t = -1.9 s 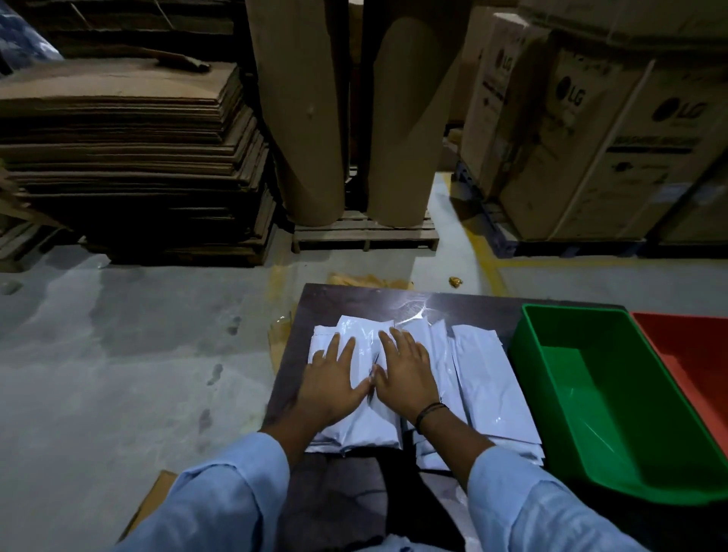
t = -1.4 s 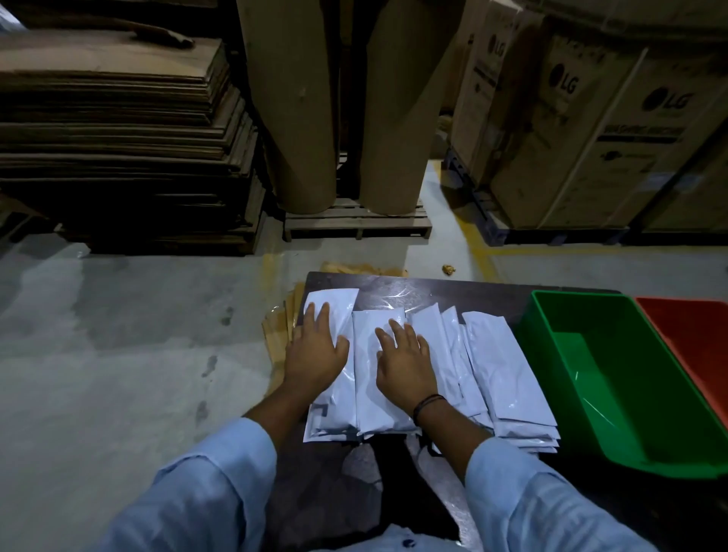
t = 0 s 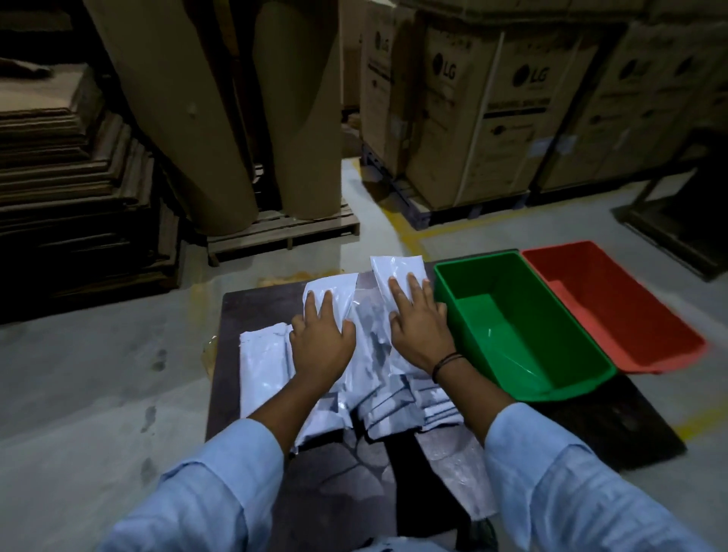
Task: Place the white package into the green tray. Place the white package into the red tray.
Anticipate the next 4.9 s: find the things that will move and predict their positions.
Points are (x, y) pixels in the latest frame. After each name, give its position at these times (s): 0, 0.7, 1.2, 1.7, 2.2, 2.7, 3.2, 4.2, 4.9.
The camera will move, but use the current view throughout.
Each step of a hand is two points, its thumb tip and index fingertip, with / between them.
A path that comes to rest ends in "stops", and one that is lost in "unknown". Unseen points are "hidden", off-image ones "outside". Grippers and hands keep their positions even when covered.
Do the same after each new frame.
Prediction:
white plastic package: (406, 313) (515, 326) (507, 341) (505, 345) (514, 347) stops
white plastic package: (328, 336) (421, 322) (419, 327) (435, 310) (489, 298) (501, 341) (492, 347) (487, 353) (487, 353)
left hand: (349, 319)/(330, 293) (437, 305)/(408, 287) (438, 305)/(407, 291) (449, 295)/(421, 276) (499, 283)/(475, 262) (512, 325)/(484, 307) (504, 336)/(482, 314) (517, 305)/(492, 284) (388, 313)/(366, 293)
right hand: (399, 312)/(399, 276) (512, 324)/(504, 298) (500, 337)/(496, 316) (492, 351)/(497, 318) (523, 282)/(521, 255) (544, 303)/(533, 272) (544, 299)/(533, 271) (536, 295)/(532, 264) (435, 305)/(431, 277)

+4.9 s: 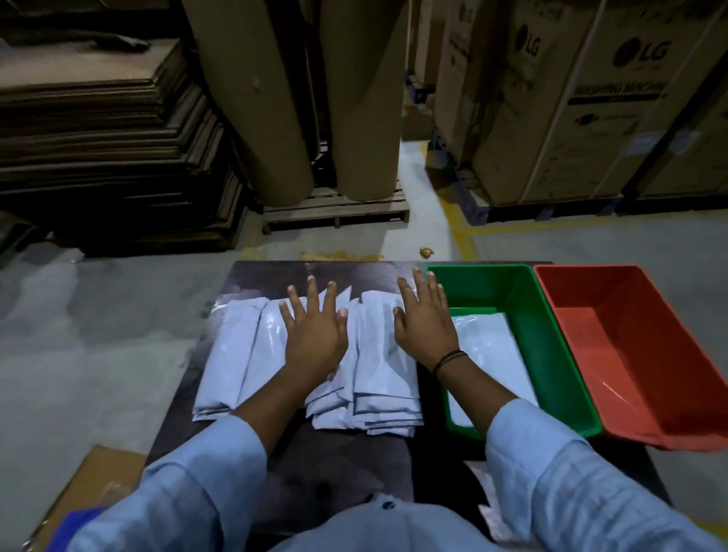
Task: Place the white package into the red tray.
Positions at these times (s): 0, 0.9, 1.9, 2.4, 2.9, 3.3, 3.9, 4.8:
white plastic package: (267, 353) (267, 353) (272, 352) (273, 327) (366, 308) (492, 308) (618, 355) (612, 369)
white plastic package: (229, 356) (229, 356) (220, 357) (212, 331) (309, 301) (422, 305) (563, 329) (584, 312)
left hand: (339, 309)/(330, 284) (254, 350)/(236, 318) (231, 347)/(221, 319) (229, 324)/(218, 295) (330, 297)/(321, 266) (442, 304)/(430, 270) (572, 327)/(551, 294) (593, 314)/(577, 277)
right hand: (399, 310)/(404, 279) (252, 346)/(272, 317) (263, 351)/(269, 310) (267, 328)/(269, 290) (368, 307)/(372, 268) (499, 311)/(501, 271) (629, 361)/(614, 322) (612, 350)/(610, 341)

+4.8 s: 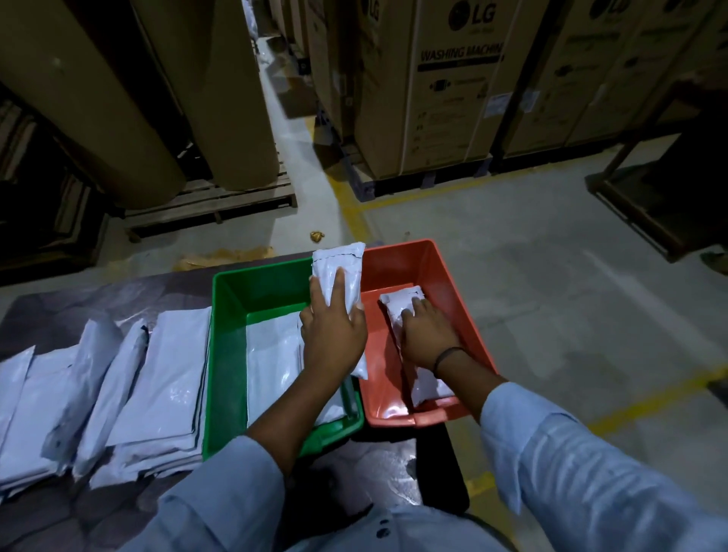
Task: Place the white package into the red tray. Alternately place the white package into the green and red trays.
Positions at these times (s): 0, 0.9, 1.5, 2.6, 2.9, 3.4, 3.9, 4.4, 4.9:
white plastic package: (339, 307) (383, 344) (386, 352) stops
left hand: (356, 306)/(340, 269) (400, 340)/(380, 309) (392, 349)/(378, 317) (399, 310)/(375, 278) (330, 338)/(307, 301) (86, 452)/(61, 416) outside outside outside
right hand: (403, 330)/(408, 319) (449, 315)/(435, 294) (446, 317)/(433, 299) (421, 302)/(411, 270) (375, 324)/(363, 288) (177, 397)/(170, 353) (90, 421)/(86, 380) (21, 418)/(18, 383) outside/(24, 385)

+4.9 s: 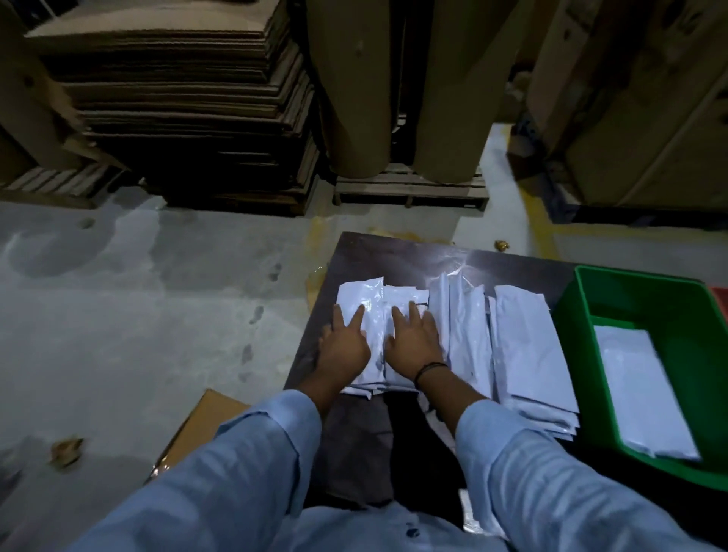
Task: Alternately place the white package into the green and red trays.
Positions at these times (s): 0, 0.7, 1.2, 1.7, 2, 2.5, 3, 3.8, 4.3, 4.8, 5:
white plastic package: (404, 336) (396, 338) (408, 327) (405, 324) (412, 317) (474, 324) (655, 368) (648, 387) (654, 389) stops
white plastic package: (358, 330) (351, 330) (344, 304) (347, 303) (345, 301) (390, 300) (550, 312) (625, 352) (673, 379) (626, 378) (621, 381)
left hand: (363, 333)/(358, 306) (346, 332)/(345, 308) (345, 308)/(337, 281) (343, 312)/(342, 277) (343, 315)/(342, 280) (388, 312)/(390, 277) (546, 325)/(549, 283) (626, 357)/(611, 316) (668, 394)/(662, 339) (650, 383)/(620, 346) (653, 390)/(611, 353)
right hand: (387, 337)/(398, 309) (369, 347)/(398, 318) (410, 313)/(408, 296) (394, 326)/(410, 300) (402, 338)/(416, 302) (460, 345)/(467, 305) (651, 374)/(661, 337) (647, 404)/(648, 376) outside outside outside/(720, 383)

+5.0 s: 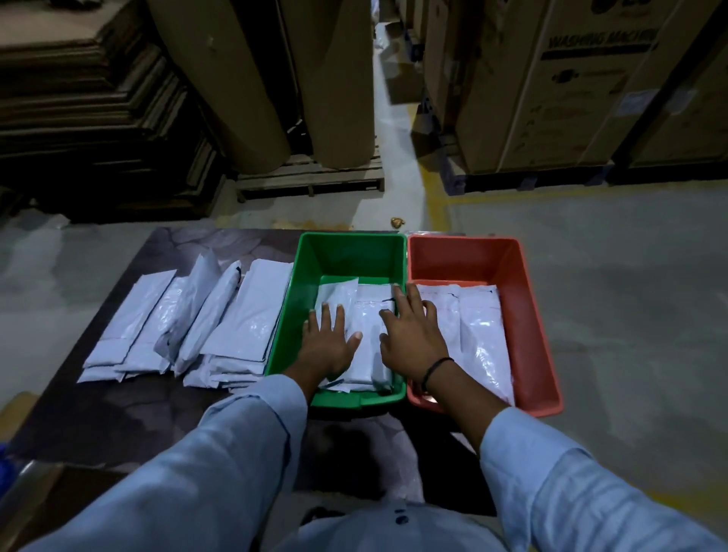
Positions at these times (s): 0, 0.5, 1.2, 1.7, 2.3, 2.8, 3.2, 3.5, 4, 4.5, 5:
white plastic package: (208, 318) (208, 318) (208, 318) (208, 318) (208, 318) (215, 312) (220, 312) (214, 305) (220, 285) (266, 281) (388, 290)
white plastic package: (130, 319) (130, 319) (130, 319) (130, 319) (130, 319) (141, 319) (138, 320) (131, 306) (154, 280) (208, 265) (294, 258)
left hand: (358, 334)/(338, 307) (360, 330)/(337, 308) (263, 282)/(264, 257) (131, 299)/(129, 282) (148, 321)/(124, 298) (142, 325)/(128, 301) (138, 326)/(126, 303) (134, 313)/(121, 290) (162, 286)/(149, 260) (213, 269)/(205, 242) (303, 266)/(293, 236)
right hand: (386, 339)/(390, 320) (380, 336)/(384, 317) (305, 291)/(313, 272) (204, 299)/(211, 279) (143, 317)/(150, 294) (178, 324)/(195, 294) (179, 331)/(197, 294) (178, 317)/(193, 283) (189, 292)/(204, 260) (233, 286)/(250, 253) (368, 296)/(380, 263)

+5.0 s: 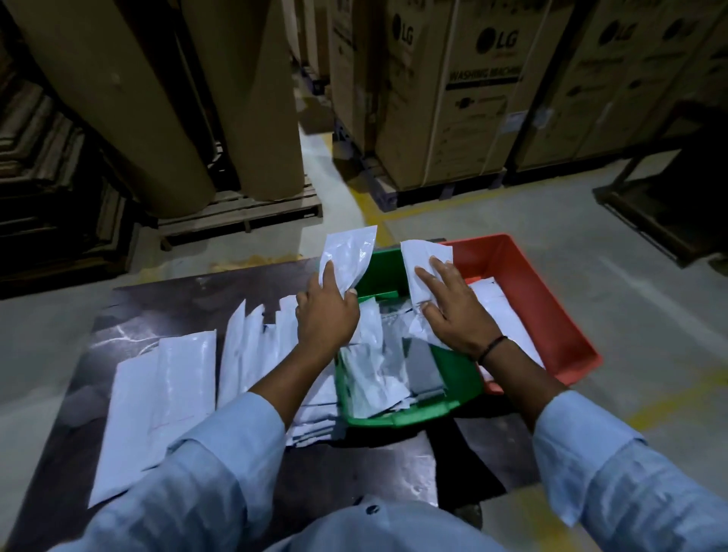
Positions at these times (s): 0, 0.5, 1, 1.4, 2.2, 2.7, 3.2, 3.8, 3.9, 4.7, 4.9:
white plastic package: (430, 296) (515, 303) (511, 319) stops
white plastic package: (342, 282) (440, 269) (451, 269) (481, 261) (473, 320) (471, 325) (483, 327) stops
left hand: (353, 289)/(330, 262) (443, 278)/(416, 253) (455, 276)/(425, 254) (490, 271)/(458, 252) (497, 335)/(477, 306) (496, 341)/(475, 313) (504, 329)/(485, 301) (491, 313)/(476, 286) (478, 309)/(461, 283) (245, 336)/(240, 309) (197, 358)/(192, 333)
right hand: (429, 302)/(426, 270) (509, 317)/(493, 291) (504, 331)/(499, 320) (526, 296)/(521, 285) (529, 305)/(520, 289) (527, 304)/(520, 290) (525, 307)/(518, 292) (506, 297)/(496, 280) (493, 297)/(482, 276) (298, 326)/(297, 292) (259, 341)/(259, 309)

